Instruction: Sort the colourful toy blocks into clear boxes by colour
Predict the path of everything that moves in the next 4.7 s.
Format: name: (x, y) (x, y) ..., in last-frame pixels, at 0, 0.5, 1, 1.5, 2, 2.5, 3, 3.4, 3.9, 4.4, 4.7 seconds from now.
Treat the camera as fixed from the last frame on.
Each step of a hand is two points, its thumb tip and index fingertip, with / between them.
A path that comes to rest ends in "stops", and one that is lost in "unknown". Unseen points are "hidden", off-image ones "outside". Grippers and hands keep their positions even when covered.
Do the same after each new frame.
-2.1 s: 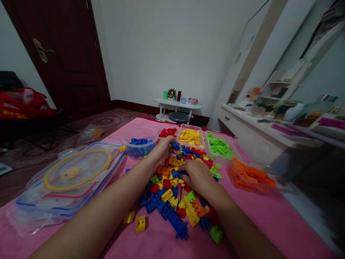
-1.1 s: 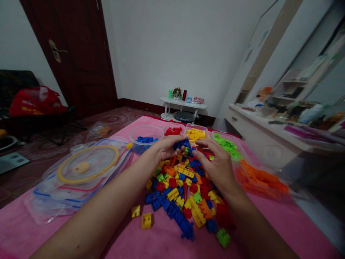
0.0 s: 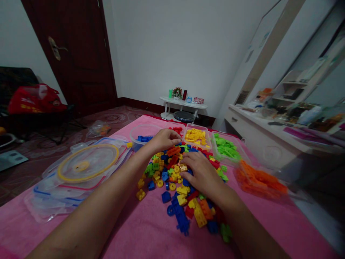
bunch of yellow blocks: hidden (192, 167) (197, 160) (194, 160) (204, 153) (199, 147) hidden hidden hidden hidden hidden
bunch of orange blocks: hidden hidden hidden hidden hidden hidden hidden (196, 160) (200, 154) (206, 146) (227, 144)
left hand: (180, 141)/(181, 141) (184, 165)/(187, 162) (194, 161)/(188, 161) (194, 157)/(190, 159) (190, 150)/(188, 152) (192, 160)/(190, 156) (192, 160)/(190, 155) (181, 145)/(184, 144) (172, 146)/(172, 147) (204, 147)/(199, 141) (203, 153)/(202, 152)
right hand: (181, 172)/(180, 164) (206, 170)/(208, 165) (207, 156)/(209, 157) (194, 167)/(192, 159) (199, 158)/(204, 158) (198, 150)/(204, 153) (195, 152)/(193, 147) (197, 161)/(196, 158) (198, 153)/(200, 161) (198, 147)/(196, 144) (219, 145)/(220, 141)

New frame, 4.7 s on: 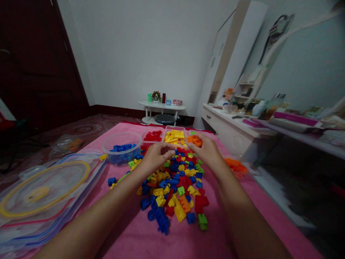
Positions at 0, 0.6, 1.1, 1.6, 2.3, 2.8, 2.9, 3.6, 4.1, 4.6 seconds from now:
bunch of blue blocks: hidden hidden hidden hidden hidden (174, 152) (174, 151) (171, 152) (144, 132) hidden
left hand: (176, 153)/(176, 151) (174, 159)/(177, 158) (175, 164)/(178, 161) (171, 171)/(175, 165) (171, 168)/(169, 167) (172, 151)/(170, 153) (173, 150)/(172, 154) (167, 139)/(177, 148) (144, 131)/(145, 132) (155, 150)/(157, 148)
right hand: (189, 143)/(190, 139) (219, 153)/(219, 152) (217, 158)/(212, 155) (182, 168)/(176, 165) (178, 178)/(174, 178) (184, 154)/(183, 155) (181, 152)/(179, 152) (178, 149)/(179, 147) (176, 149)/(175, 149) (178, 186)/(171, 177)

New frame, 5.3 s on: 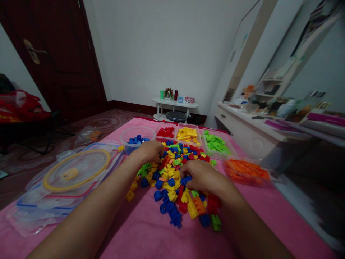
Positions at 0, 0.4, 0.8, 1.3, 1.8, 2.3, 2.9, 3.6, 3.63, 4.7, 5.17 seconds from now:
handful of blue blocks: hidden (178, 147) (181, 163) (172, 144) (165, 137) (168, 141) (166, 141) (163, 141) (163, 141) (179, 154) (144, 125)
left hand: (158, 160)/(162, 158) (179, 144)/(181, 148) (187, 142)/(193, 158) (182, 145)/(179, 151) (176, 137)/(175, 141) (179, 142)/(177, 147) (178, 156)/(184, 150) (169, 134)/(170, 135) (169, 134)/(170, 135) (185, 144)/(188, 149) (154, 126)/(151, 123)
right hand: (190, 185)/(182, 178) (192, 170)/(189, 173) (186, 152)/(184, 146) (187, 174)/(182, 167) (165, 257)/(159, 249) (190, 167)/(186, 165) (192, 152)/(189, 147) (161, 184)/(152, 185) (162, 184)/(153, 184) (188, 153)/(181, 145) (184, 154)/(180, 147)

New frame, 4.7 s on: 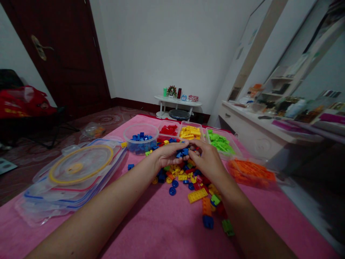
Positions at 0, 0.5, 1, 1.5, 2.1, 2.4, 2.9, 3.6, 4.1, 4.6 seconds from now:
handful of blue blocks: (183, 153) (147, 122) hidden hidden hidden hidden hidden hidden hidden hidden
bunch of blue blocks: hidden hidden hidden hidden hidden (207, 156) (202, 151) (192, 147) (187, 145) (173, 135)
left hand: (189, 143)/(192, 148) (158, 124)/(155, 120) (162, 169)/(166, 167) (167, 172)/(173, 167) (168, 168)/(172, 167) (168, 170)/(172, 169) (176, 151)/(179, 147) (175, 147)/(176, 147) (181, 136)/(189, 144) (172, 129)/(171, 128)
right hand: (192, 151)/(185, 143) (188, 152)/(184, 145) (187, 162)/(180, 163) (213, 159)/(210, 157) (213, 160)/(210, 160) (208, 161)/(207, 156) (200, 153)/(201, 150) (191, 151)/(191, 146) (191, 147)/(191, 141) (194, 144)/(192, 144)

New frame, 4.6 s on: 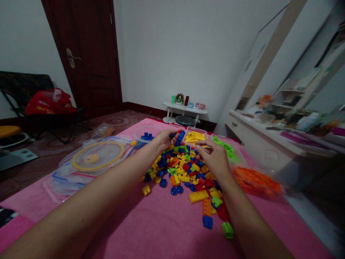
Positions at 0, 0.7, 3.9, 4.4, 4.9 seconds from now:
left hand: (178, 132)/(177, 131) (177, 151)/(172, 144) unknown

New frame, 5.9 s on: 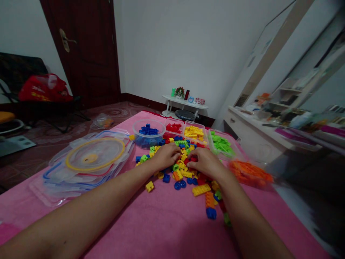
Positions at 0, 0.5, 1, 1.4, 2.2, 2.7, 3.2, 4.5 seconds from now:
small red blocks: (194, 159) (187, 147) hidden hidden hidden hidden hidden hidden
small yellow block: hidden hidden hidden hidden (192, 143) (200, 141) hidden hidden
left hand: (180, 155)/(182, 156) (182, 137)/(189, 147) (181, 114)/(182, 117) (181, 147)/(183, 147) (183, 145)/(186, 143) (183, 154)/(185, 152) (181, 154)/(184, 151) (185, 156)/(187, 157)
right hand: (189, 163)/(188, 160) (188, 149)/(187, 143) (219, 134)/(217, 131) (191, 156)/(185, 145) (190, 145)/(190, 138) (203, 138)/(202, 139) (199, 139)/(199, 139) (195, 162)/(191, 158)

